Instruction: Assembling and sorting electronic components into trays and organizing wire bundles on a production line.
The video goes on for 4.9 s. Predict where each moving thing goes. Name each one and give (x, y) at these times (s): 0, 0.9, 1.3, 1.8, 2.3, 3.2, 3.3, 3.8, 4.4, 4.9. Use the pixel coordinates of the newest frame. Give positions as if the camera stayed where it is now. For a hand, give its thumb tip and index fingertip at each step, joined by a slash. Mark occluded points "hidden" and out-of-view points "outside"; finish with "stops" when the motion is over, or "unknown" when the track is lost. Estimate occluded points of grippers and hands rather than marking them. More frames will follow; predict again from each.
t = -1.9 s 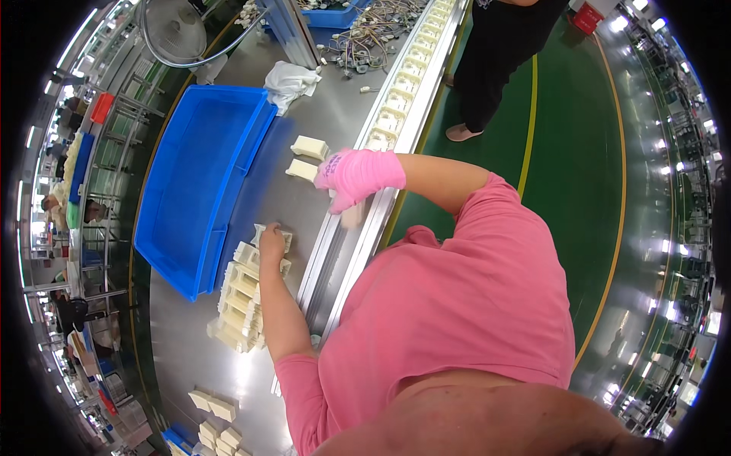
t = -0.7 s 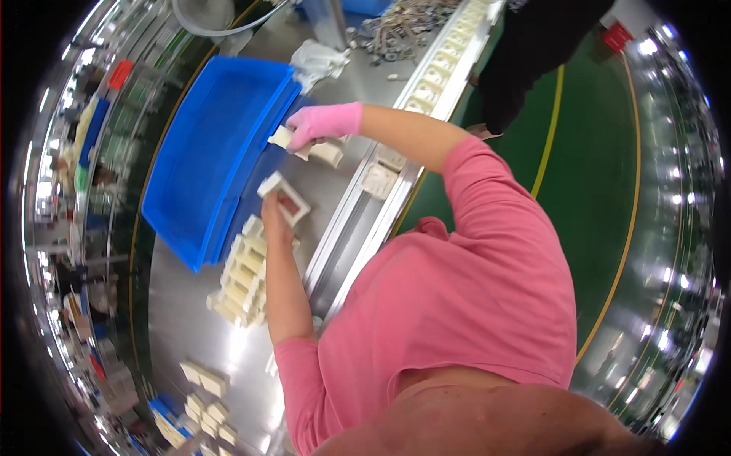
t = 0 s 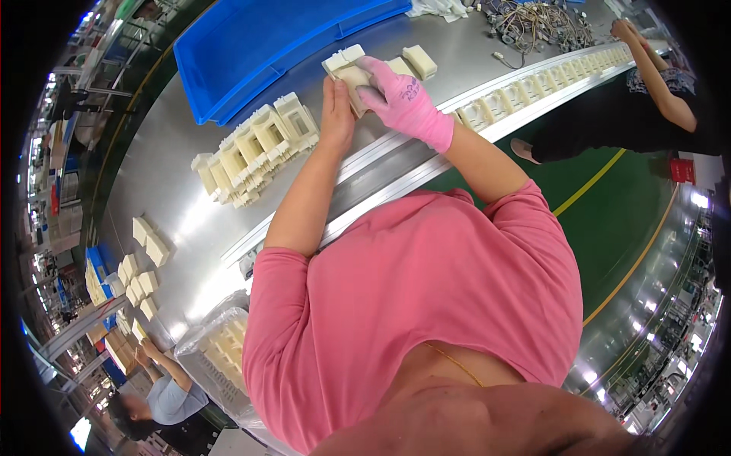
cream plastic housing: (347, 75) (377, 133) (403, 154) (429, 142) stops
cream plastic housing: hidden hidden hidden (314, 95) (333, 92) (334, 74) (336, 76) (366, 124) (387, 141) (404, 156)
cream plastic housing: hidden hidden hidden (302, 122) (302, 122) (302, 122) (302, 122) (302, 122) (329, 130) (339, 134)
cream plastic cover plate: hidden (438, 58) (438, 58) (427, 60) (420, 62) (339, 82) (340, 84) hidden hidden hidden
left hand: (337, 78)/(348, 68) (360, 127)/(380, 130) (298, 100)/(290, 82) (300, 88)/(296, 78) (324, 78)/(334, 80) (323, 76)/(333, 65) (334, 77)/(341, 67) (362, 106)/(377, 103) (333, 109)/(329, 103) (326, 123)/(329, 121)
right hand: (364, 93)/(363, 61) (387, 122)/(363, 98) (394, 144)/(393, 125) (396, 81)/(396, 67) (412, 57)/(416, 42) (351, 89)/(346, 60) (351, 97)/(340, 67) (372, 102)/(356, 84) (364, 151)/(377, 138) (380, 82)/(380, 67)

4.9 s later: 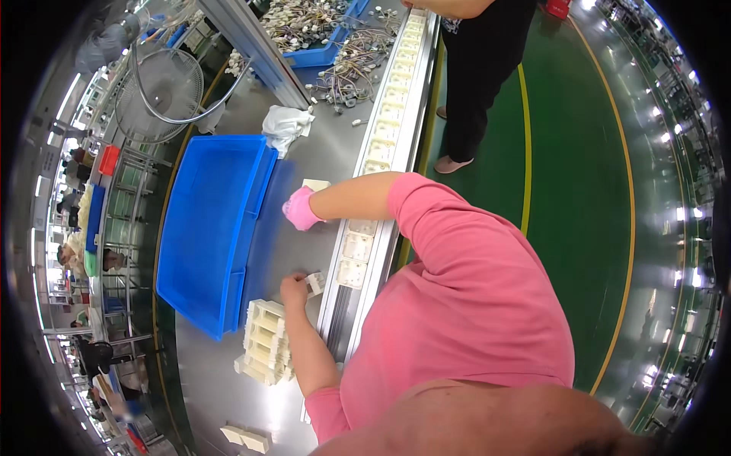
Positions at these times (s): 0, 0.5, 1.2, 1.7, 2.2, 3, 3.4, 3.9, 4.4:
cream plastic housing: (313, 284) (313, 288) (288, 274) (269, 272) (262, 273) (264, 269) (277, 272) (338, 306) (346, 297)
cream plastic housing: hidden hidden hidden hidden hidden hidden hidden (256, 324) (269, 315)
cream plastic cover plate: hidden hidden (281, 211) (284, 270) (274, 278) (274, 278) (282, 276) hidden hidden
left hand: (301, 281)/(303, 277) (308, 282)/(303, 278) (280, 269)/(287, 272) (268, 277)/(271, 266) (261, 281)/(263, 263) (262, 277)/(265, 262) (281, 267)/(278, 258) (292, 295)/(287, 277) (278, 316)/(281, 306)
right hand: (304, 227)/(296, 215) (316, 222)/(302, 211) (289, 225)/(287, 214) (283, 268)/(283, 260) (283, 277)/(262, 259) (284, 276)/(261, 261) (284, 272)/(263, 263) (324, 312)/(318, 301) (313, 289)/(307, 273)

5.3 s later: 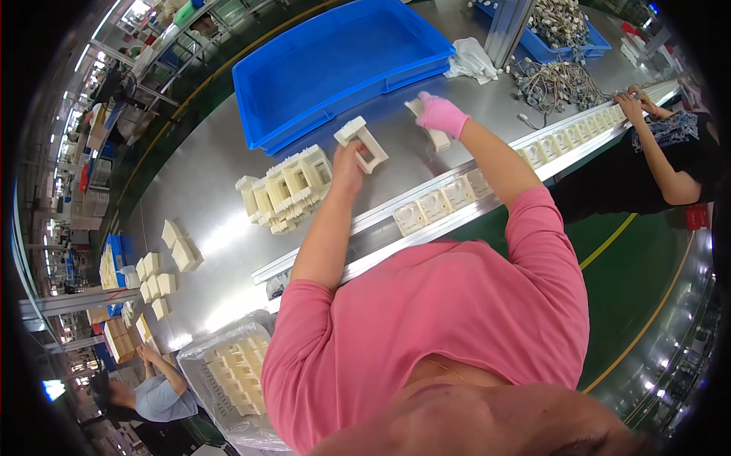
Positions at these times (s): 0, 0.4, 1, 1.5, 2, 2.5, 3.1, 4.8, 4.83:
cream plastic housing: (362, 145) (364, 128) (372, 131) (387, 190) (385, 209) (383, 227) stops
cream plastic housing: hidden hidden hidden hidden hidden (310, 168) (314, 165) (314, 150) (310, 146)
cream plastic cover plate: (417, 109) (378, 137) hidden hidden hidden hidden hidden hidden hidden
left hand: (356, 142)/(359, 136) (357, 132)/(365, 127) (370, 136)/(374, 127) (386, 170)/(399, 165) (345, 138)/(349, 134) (353, 141)/(356, 138) (311, 162)/(322, 148) (303, 132)/(300, 123) (300, 132)/(300, 125)
right hand: (414, 119)/(419, 108) (381, 139)/(386, 130) (382, 155)/(374, 129) (390, 179)/(387, 171) (354, 224)/(360, 203) (378, 175)/(383, 161) (430, 124)/(437, 108) (426, 115)/(425, 104) (426, 116)/(424, 105)

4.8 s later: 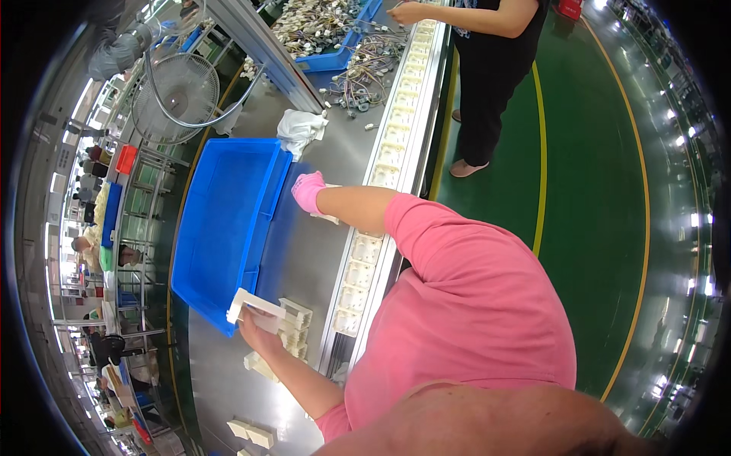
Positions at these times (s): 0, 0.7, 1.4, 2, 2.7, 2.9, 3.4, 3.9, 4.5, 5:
cream plastic housing: (257, 311) (273, 287) (273, 293) (330, 348) stops
cream plastic housing: (296, 317) (296, 317) (296, 317) (296, 317) (296, 317) (296, 317) (307, 306) (273, 286) (287, 282) (273, 278)
cream plastic cover plate: hidden (322, 200) (322, 200) (322, 200) (322, 200) (322, 200) (332, 192) (328, 192) (297, 275) (277, 293)
left hand: (242, 308)/(240, 301) (272, 295)/(275, 283) (280, 287)/(281, 273) (329, 328)/(325, 309) (323, 344)/(316, 326) (285, 322)/(281, 306) (297, 301)/(299, 299) (268, 291)/(264, 286) (284, 285)/(280, 277) (270, 291)/(273, 274)
right hand: (313, 204)/(305, 197) (286, 291)/(280, 279) (295, 298)/(274, 288) (323, 346)/(315, 339) (333, 326)/(319, 309) (318, 285)/(308, 268) (324, 186)/(321, 172) (329, 194)/(327, 183) (301, 265)/(308, 261) (292, 285)/(269, 263)

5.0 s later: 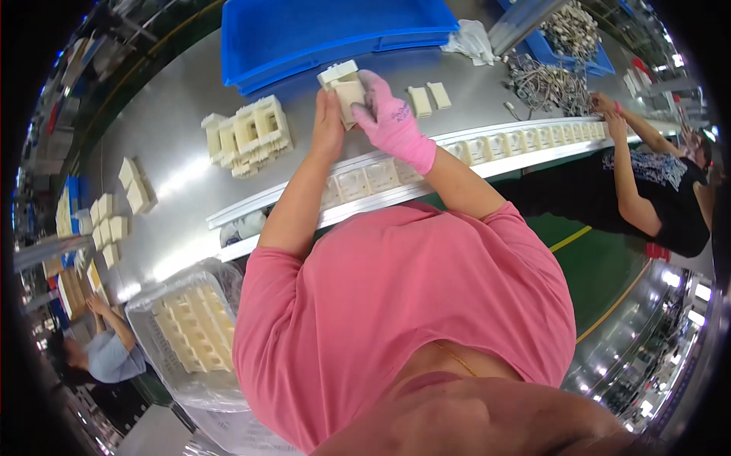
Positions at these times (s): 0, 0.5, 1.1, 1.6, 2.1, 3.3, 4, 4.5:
cream plastic housing: (340, 85) (338, 86) (353, 89) (298, 196) (278, 214) hidden hidden hidden
cream plastic housing: hidden hidden hidden hidden hidden (272, 119) (314, 103) (323, 94)
cream plastic cover plate: (419, 101) (419, 101) (419, 101) (419, 101) (419, 101) (418, 103) (361, 102) (330, 109)
left hand: (328, 91)/(342, 83) (328, 92)/(339, 81) (346, 101)/(350, 89) (288, 174)/(297, 148) (270, 182)/(273, 175) (271, 127)/(284, 130) (304, 95)/(306, 88) (313, 99)/(326, 93)
right hand: (357, 109)/(366, 74) (357, 114)/(366, 79) (361, 129)/(357, 90) (314, 192)/(301, 173) (285, 197)/(287, 185) (412, 110)/(416, 95) (368, 101)/(370, 103) (337, 112)/(343, 84)

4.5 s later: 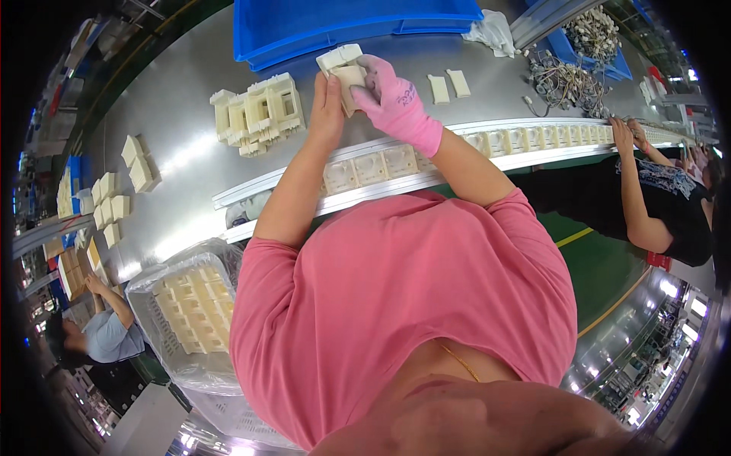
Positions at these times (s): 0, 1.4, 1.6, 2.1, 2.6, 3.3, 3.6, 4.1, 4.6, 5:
cream plastic housing: (342, 71) (260, 200) (264, 194) (277, 179) (261, 183) (275, 189) (276, 188) (285, 186) (286, 185) (329, 172)
left hand: (330, 76)/(344, 70) (243, 160)/(253, 161) (235, 165)/(245, 155) (258, 167)/(260, 157) (245, 168)/(252, 158) (260, 177)/(271, 171) (261, 179)/(249, 172) (289, 184)/(268, 161) (292, 184)/(275, 159) (314, 173)/(315, 145)
right hand: (356, 91)/(364, 62) (258, 184)/(268, 172) (254, 192)/(266, 184) (271, 163)/(272, 142) (300, 205)/(293, 178) (305, 203)/(298, 176) (307, 204)/(300, 177) (308, 205)/(290, 174) (309, 203)/(295, 177) (346, 193)/(340, 161)

